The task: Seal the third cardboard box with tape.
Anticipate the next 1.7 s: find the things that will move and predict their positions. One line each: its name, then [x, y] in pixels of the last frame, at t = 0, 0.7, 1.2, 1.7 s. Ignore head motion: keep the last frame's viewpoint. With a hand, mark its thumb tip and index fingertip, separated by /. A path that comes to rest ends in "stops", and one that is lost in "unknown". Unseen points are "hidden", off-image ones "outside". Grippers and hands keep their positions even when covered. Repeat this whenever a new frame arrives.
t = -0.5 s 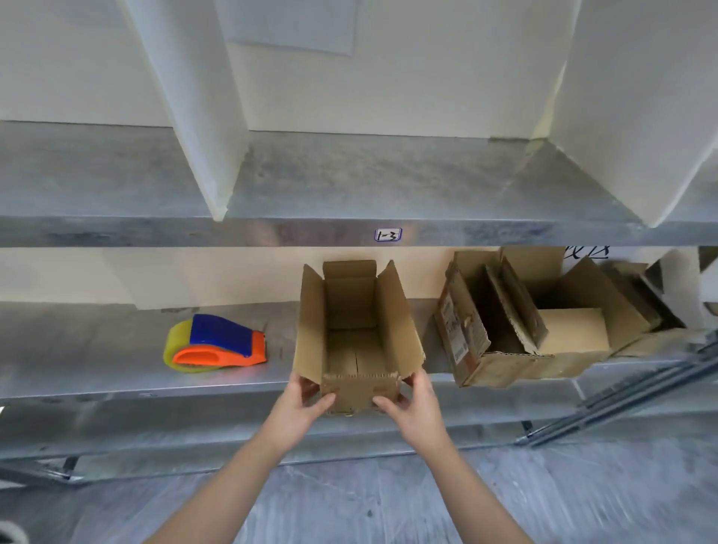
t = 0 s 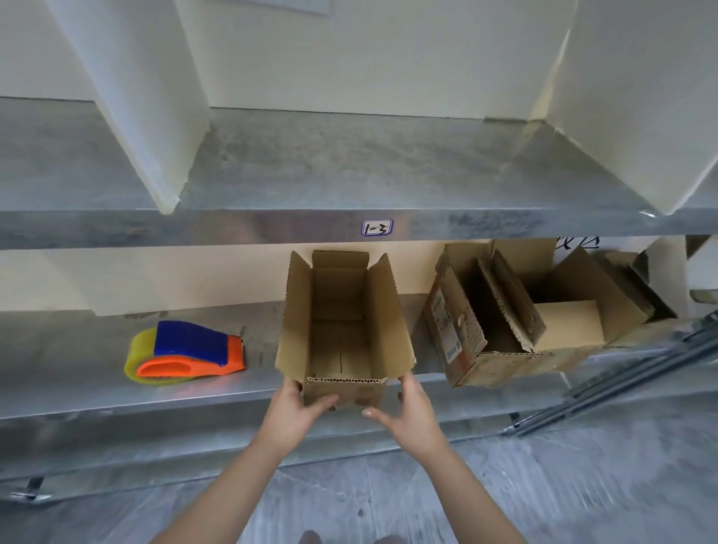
small open cardboard box: [343, 329] [419, 339] [447, 324] [453, 320]
left hand: [339, 398]/[317, 368] [414, 413]/[386, 374] [444, 385]/[413, 347] [452, 383]/[417, 340]
right hand: [356, 410]/[386, 367] [441, 427]/[472, 376] [465, 388]/[490, 360] [474, 382]/[493, 368]

